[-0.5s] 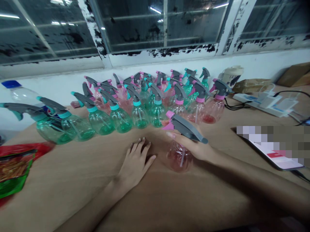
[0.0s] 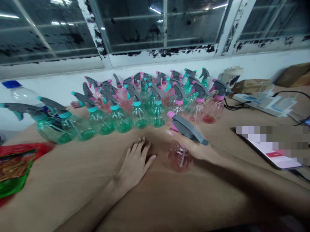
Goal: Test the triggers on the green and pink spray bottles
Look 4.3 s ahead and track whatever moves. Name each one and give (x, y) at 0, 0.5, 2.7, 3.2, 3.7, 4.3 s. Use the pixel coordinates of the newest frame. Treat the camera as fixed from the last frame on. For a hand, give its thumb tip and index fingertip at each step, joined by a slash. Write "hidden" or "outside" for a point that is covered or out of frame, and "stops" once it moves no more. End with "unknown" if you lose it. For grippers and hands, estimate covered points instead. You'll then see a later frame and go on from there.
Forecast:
pink spray bottle with grey trigger head: (181, 148) (180, 149) (235, 98) stops
green spray bottle with grey trigger head: (50, 126) (50, 126) (50, 126) (45, 134) (83, 143) (159, 160)
left hand: (155, 156)/(150, 144) (154, 155)/(150, 144) (84, 144)/(88, 141) (56, 136)/(36, 131) unknown
right hand: (169, 133)/(176, 133) (168, 141)/(170, 125) unknown

